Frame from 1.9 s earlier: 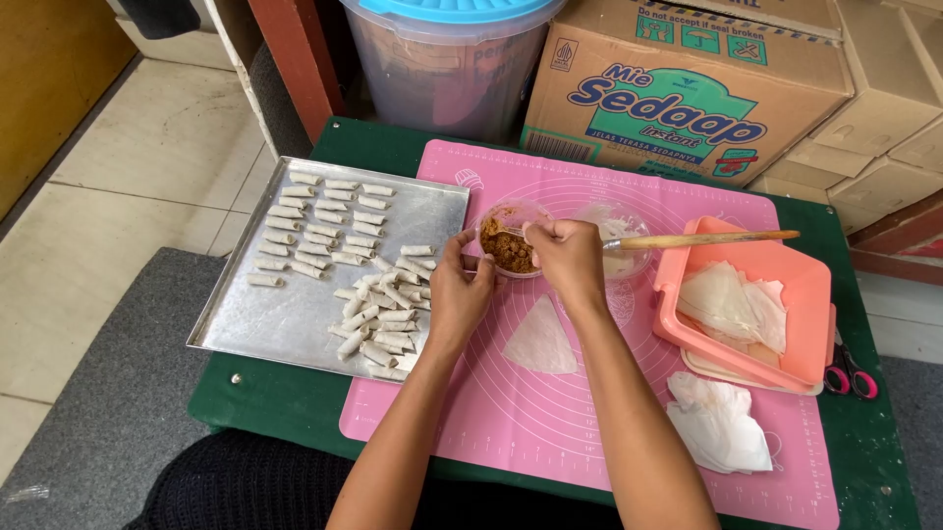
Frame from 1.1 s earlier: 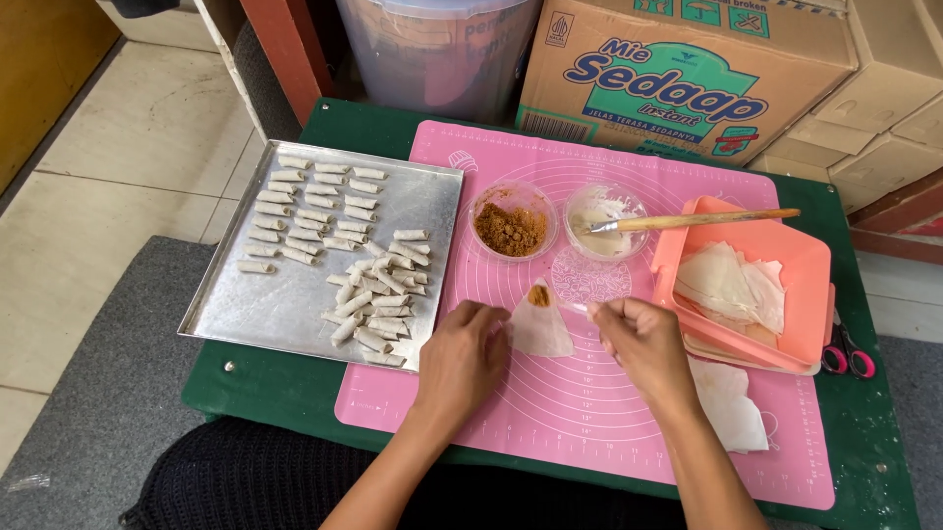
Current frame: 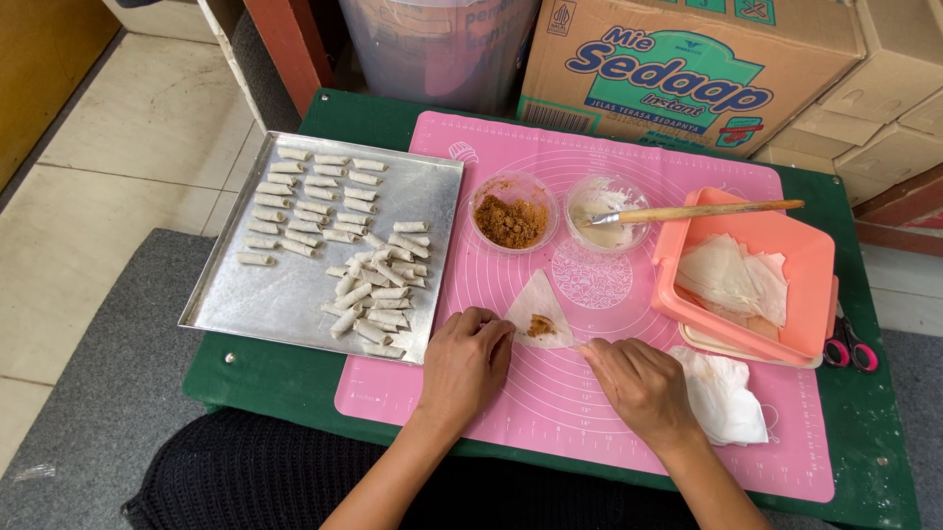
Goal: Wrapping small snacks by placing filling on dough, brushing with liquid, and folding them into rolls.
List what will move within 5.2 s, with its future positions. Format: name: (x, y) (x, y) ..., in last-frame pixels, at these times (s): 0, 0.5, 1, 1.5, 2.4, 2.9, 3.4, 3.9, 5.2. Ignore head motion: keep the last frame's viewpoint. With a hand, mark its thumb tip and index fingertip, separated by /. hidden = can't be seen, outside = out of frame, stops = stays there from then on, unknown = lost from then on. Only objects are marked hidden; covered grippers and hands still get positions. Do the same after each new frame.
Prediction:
small clear plastic spoon: (566, 337) (571, 314) (526, 234) stops
wooden-handled brush: (694, 211) (694, 211) (694, 211) (694, 211) (694, 211) (694, 211) (695, 211) (725, 199) (659, 267)
triangular dough wrapper: (538, 317) (538, 317) (538, 317) (537, 316) (540, 313) (543, 317) (568, 328) stops
left hand: (508, 330)/(509, 325) (508, 334)/(511, 332) (505, 335)/(510, 334) (507, 339)/(506, 341) (515, 339)/(505, 336) (522, 352)/(519, 345) (580, 256)/(588, 240) (586, 250)/(584, 260) (502, 340)/(506, 335)
right hand: (581, 350)/(594, 347) (603, 326)/(603, 331) (534, 242)/(550, 250) (558, 346)/(564, 354) (561, 338)/(568, 350) (569, 337)/(574, 334) (759, 205)/(766, 210) (782, 182)/(783, 190) (713, 248)/(722, 251)

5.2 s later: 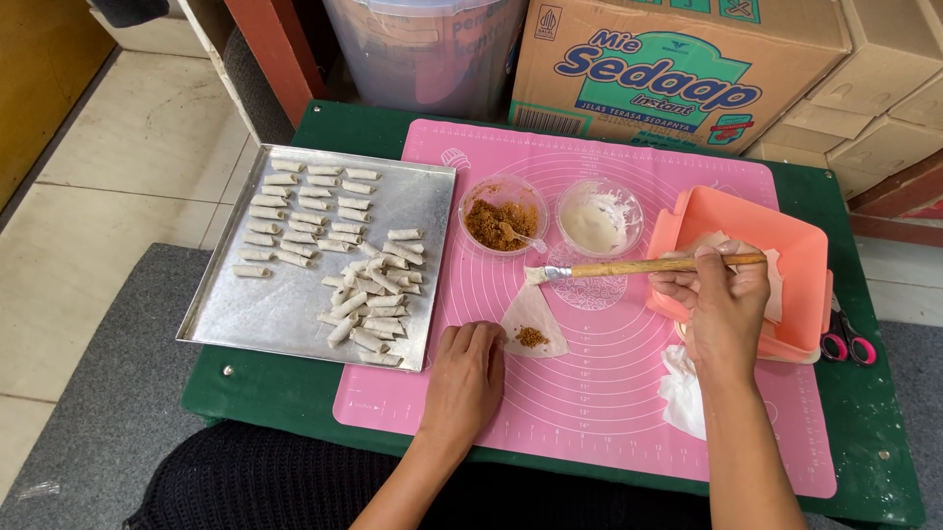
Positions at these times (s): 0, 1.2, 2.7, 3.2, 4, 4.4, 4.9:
wooden-handled brush: (648, 266) (648, 266) (696, 246) (692, 208) (686, 215) stops
left hand: (495, 343)/(500, 339) (494, 344)/(500, 340) (495, 343)/(501, 338) (495, 345)/(500, 337) (488, 345)/(486, 344) (485, 341)/(479, 340) (504, 344)/(497, 344)
right hand: (701, 246)/(710, 248) (702, 242)/(711, 247) (763, 236)/(772, 236) (745, 202)/(755, 189) (665, 304)/(665, 301) (537, 369)/(529, 357) (535, 373)/(529, 361)

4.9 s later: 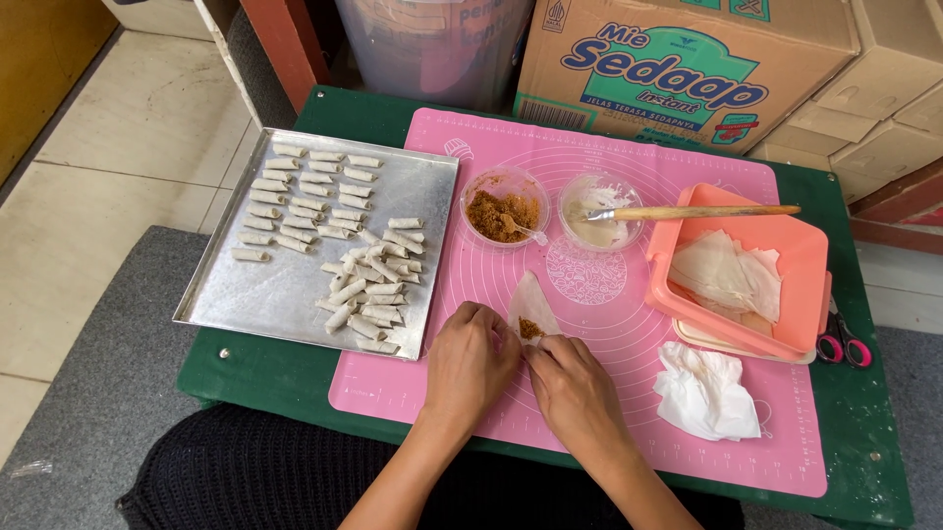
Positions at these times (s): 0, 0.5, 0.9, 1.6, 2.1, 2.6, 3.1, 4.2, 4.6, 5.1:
left hand: (504, 335)/(497, 334) (486, 335)/(485, 330) (513, 332)/(512, 326) (514, 331)/(517, 307) (523, 327)/(529, 311) (519, 334)/(526, 324) (520, 335)/(527, 321) (513, 344)/(523, 332) (513, 341)/(519, 333) (513, 338)/(514, 338)
right hand: (534, 364)/(528, 352) (538, 367)/(517, 342) (536, 365)/(531, 355) (550, 351)/(539, 320) (550, 358)/(535, 331) (560, 337)/(567, 338) (547, 334)/(553, 325) (550, 344)/(532, 340) (546, 346)/(526, 342) (542, 346)/(531, 344)

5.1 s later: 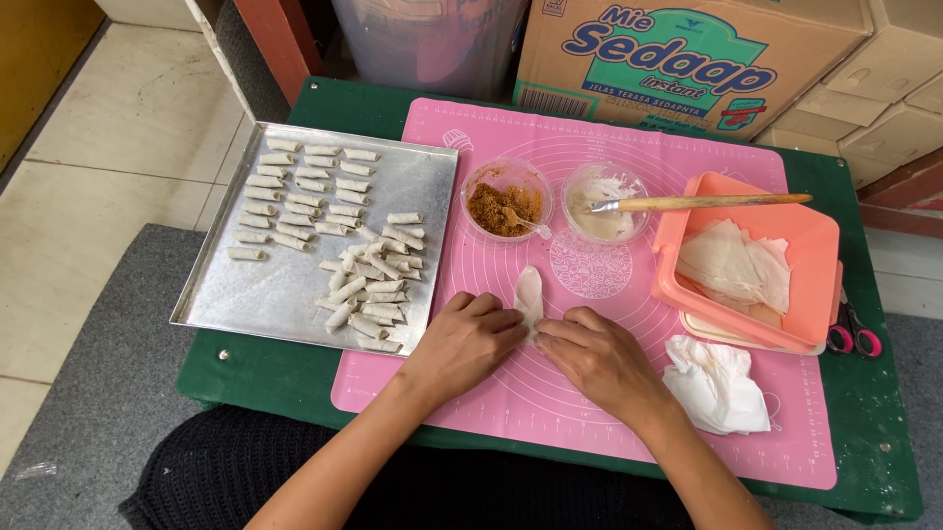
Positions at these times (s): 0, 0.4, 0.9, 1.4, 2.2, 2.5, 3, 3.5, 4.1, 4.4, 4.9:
triangular dough wrapper: (529, 302) (529, 300) (530, 298) (531, 297) (531, 295) (530, 293) (531, 291) (534, 293) (536, 288) stops
left hand: (518, 336)/(518, 336) (527, 342)/(521, 333) (523, 335)/(519, 330) (522, 327)/(511, 326) (520, 330)/(517, 328) (524, 325)/(519, 323) (521, 321)/(520, 317) (520, 317)/(519, 315) (520, 312)/(518, 311) (519, 307)/(519, 302) (521, 302)/(516, 300)
right hand: (547, 344)/(536, 342) (544, 332)/(538, 334) (542, 331)/(536, 333) (538, 327)/(541, 326) (540, 328)/(535, 328) (544, 324)/(539, 324) (540, 320)/(542, 322) (540, 321)/(537, 323) (547, 321)/(541, 315) (544, 317)/(541, 311) (539, 308)/(539, 309)

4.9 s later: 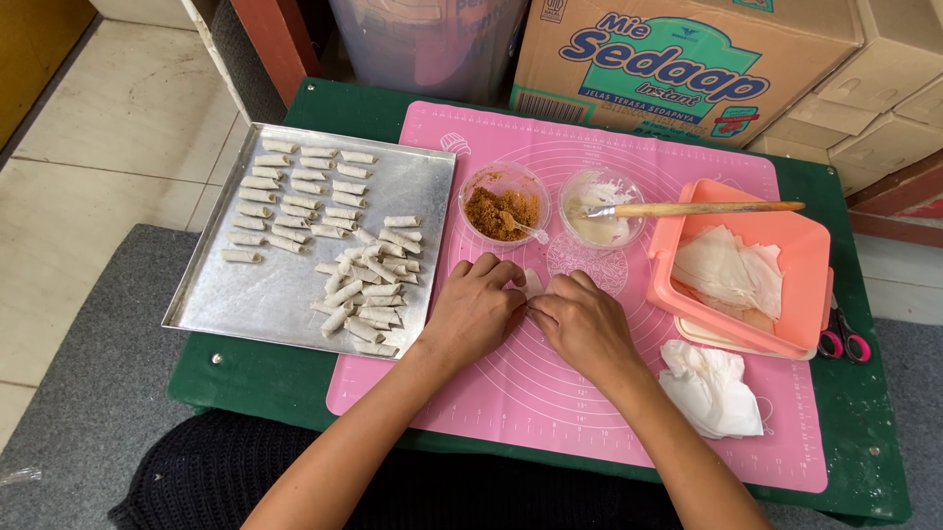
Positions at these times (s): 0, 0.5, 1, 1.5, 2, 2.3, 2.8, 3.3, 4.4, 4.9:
triangular dough wrapper: (530, 287) (528, 285) (527, 291) (526, 287) (530, 287) (529, 289) (529, 284) (529, 278) (376, 250) hidden
left hand: (518, 307)/(514, 305) (519, 301)/(517, 301) (518, 308)/(516, 307) (518, 301)/(516, 302) (519, 296)/(517, 297) (519, 297)/(518, 300) (520, 290)/(519, 292) (512, 285)/(516, 286) (335, 263)/(362, 240) (626, 272)/(619, 265)
right hand: (537, 313)/(536, 313) (538, 314)/(537, 313) (541, 313)/(543, 316) (541, 311)/(546, 318) (538, 309)/(539, 308) (543, 303)/(545, 306) (541, 294)/(545, 300) (541, 281)/(541, 292) (393, 265)/(389, 251) (653, 286)/(658, 275)

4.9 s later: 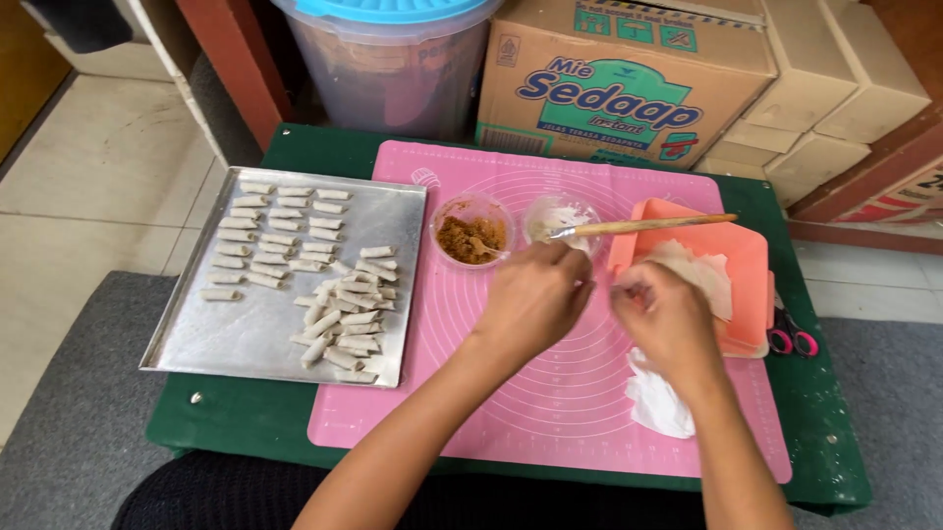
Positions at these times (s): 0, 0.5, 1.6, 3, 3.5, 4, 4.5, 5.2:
small clear plastic spoon: (489, 250) (489, 250) (489, 250) (489, 250) (505, 241) (495, 235) (500, 226) (513, 261)
triangular dough wrapper: hidden hidden (715, 283) (505, 339) stops
left hand: (584, 284)/(577, 278) (662, 265)/(668, 278) (690, 292)/(686, 255) (474, 351)/(485, 320) (453, 255)/(426, 232) (453, 260)/(442, 233) (450, 258)/(441, 232) (443, 258)/(427, 234)
right hand: (610, 296)/(614, 285) (697, 301)/(684, 294) (750, 264)/(741, 267) (511, 302)/(515, 289) (512, 230)/(527, 239) (508, 235)/(518, 252) (520, 231)/(519, 240) (545, 259)/(545, 278)

